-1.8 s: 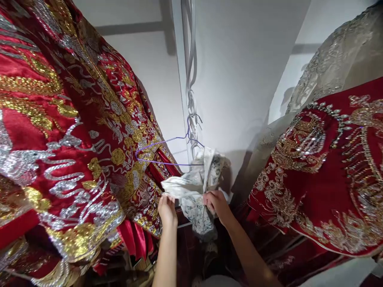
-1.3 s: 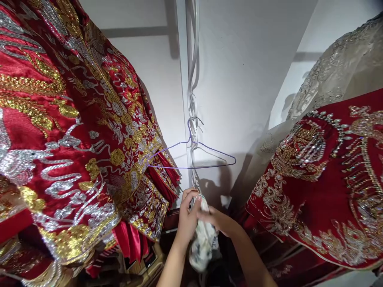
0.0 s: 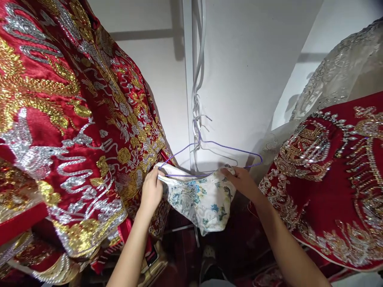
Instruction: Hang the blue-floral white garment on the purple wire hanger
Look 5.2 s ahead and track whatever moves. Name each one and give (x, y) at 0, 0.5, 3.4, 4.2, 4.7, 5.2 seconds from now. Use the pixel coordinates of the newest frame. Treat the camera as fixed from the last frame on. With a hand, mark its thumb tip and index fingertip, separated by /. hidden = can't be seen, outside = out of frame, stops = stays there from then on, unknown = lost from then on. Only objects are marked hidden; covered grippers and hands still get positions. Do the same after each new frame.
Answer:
blue-floral white garment: (199, 199) (196, 202) (208, 193) (184, 193) (186, 196) (199, 186)
purple wire hanger: (205, 157) (202, 157) (214, 150) (197, 156) stops
left hand: (157, 180)/(165, 175) (168, 156)/(175, 152) (156, 195)/(174, 186) (176, 208)/(174, 204) (176, 207)/(170, 202) (202, 208)/(202, 212)
right hand: (222, 169)/(230, 178) (216, 183)/(215, 172) (271, 156)/(265, 158) (242, 182)/(242, 185) (202, 198)/(204, 210) (201, 204)/(202, 210)

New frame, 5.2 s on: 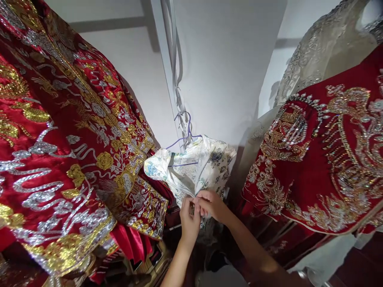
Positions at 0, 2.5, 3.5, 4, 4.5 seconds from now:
blue-floral white garment: (191, 182) (197, 222) (186, 216) (186, 195) (186, 198)
left hand: (197, 203)/(197, 207) (198, 204)/(199, 193) (164, 220)/(158, 214) (160, 179)/(160, 181) (157, 158)/(163, 152)
right hand: (194, 199)/(196, 206) (194, 209)/(196, 213) (197, 164)/(194, 160) (204, 165)/(204, 169) (212, 177)/(201, 163)

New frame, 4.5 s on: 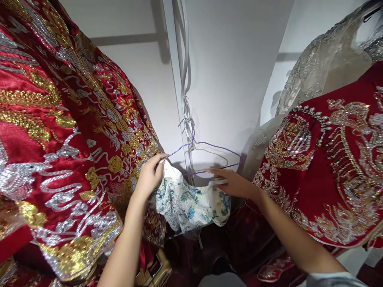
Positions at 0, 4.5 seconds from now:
blue-floral white garment: (191, 203) (181, 197)
right hand: (218, 183)/(206, 168) (204, 200)/(209, 209)

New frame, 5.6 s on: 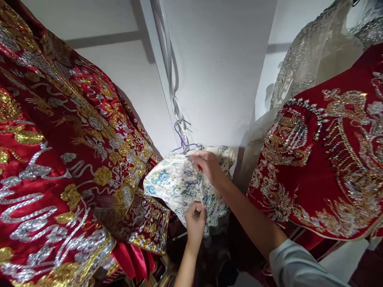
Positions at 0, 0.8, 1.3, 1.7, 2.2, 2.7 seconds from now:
blue-floral white garment: (189, 187) (188, 192) (205, 202) (210, 228) (193, 226) (193, 206)
left hand: (205, 203)/(204, 206) (137, 190)/(140, 193) (175, 200)/(178, 202) (207, 206)/(208, 195) (178, 234)/(172, 240) (170, 209)/(165, 205)
right hand: (190, 156)/(192, 164) (199, 194)/(205, 200) (202, 200)/(204, 209) (205, 206)/(201, 211) (196, 185)/(192, 177) (210, 166)/(218, 173)

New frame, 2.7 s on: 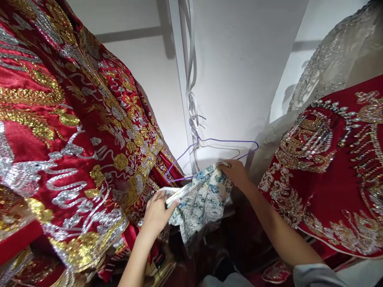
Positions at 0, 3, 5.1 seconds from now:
blue-floral white garment: (200, 201) (209, 199) (183, 196)
purple wire hanger: (206, 155) (202, 148) (205, 152)
left hand: (178, 201)/(173, 197) (148, 172)/(153, 160) unknown
right hand: (220, 165)/(228, 172) (249, 149)/(239, 150) (221, 203)/(217, 214)

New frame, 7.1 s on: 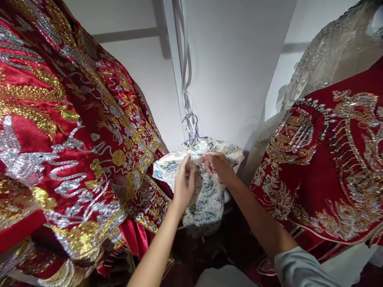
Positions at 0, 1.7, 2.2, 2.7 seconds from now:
blue-floral white garment: (200, 183) (214, 215) (213, 210) (194, 197)
left hand: (197, 172)/(193, 158) (205, 185)/(207, 188) (199, 221)/(203, 220) (159, 186)/(158, 192)
right hand: (203, 155)/(200, 164) (211, 205)/(206, 208) (221, 170)/(212, 162) (211, 164)/(212, 166)

